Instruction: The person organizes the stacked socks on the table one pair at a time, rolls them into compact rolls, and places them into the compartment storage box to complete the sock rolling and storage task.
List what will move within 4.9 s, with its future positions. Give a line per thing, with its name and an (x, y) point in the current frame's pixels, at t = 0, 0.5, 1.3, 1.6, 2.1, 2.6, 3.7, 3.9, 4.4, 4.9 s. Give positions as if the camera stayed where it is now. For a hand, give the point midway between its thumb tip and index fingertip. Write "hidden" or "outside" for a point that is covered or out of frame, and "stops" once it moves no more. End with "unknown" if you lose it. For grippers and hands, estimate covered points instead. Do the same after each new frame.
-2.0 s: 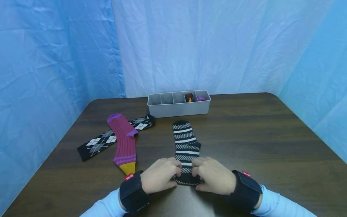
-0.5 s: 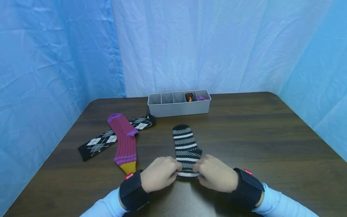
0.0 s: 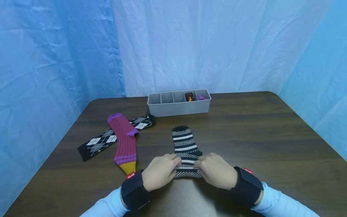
black and white striped socks: (187, 152) (186, 152) (184, 160) (182, 159) (182, 159) (183, 159) (183, 165) (183, 166) (184, 168) (185, 170)
left hand: (177, 169) (179, 171) (179, 179) (180, 179) (184, 184) (184, 180) (178, 175) (177, 173) (181, 181) (177, 179)
right hand: (195, 171) (193, 174) (195, 180) (194, 177) (193, 176) (193, 179) (188, 179) (189, 183) stops

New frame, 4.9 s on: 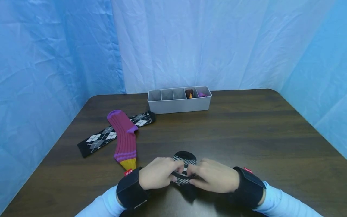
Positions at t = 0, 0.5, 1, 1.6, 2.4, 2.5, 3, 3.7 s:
black and white striped socks: (185, 168) (181, 167) (184, 168) (184, 175) (188, 168) (189, 167) (182, 166) (172, 159)
left hand: (177, 177) (177, 168) (179, 176) (179, 171) (182, 168) (182, 168) (180, 165) (175, 153)
right hand: (188, 181) (184, 181) (189, 175) (187, 173) (190, 167) (190, 166) (184, 165) (176, 157)

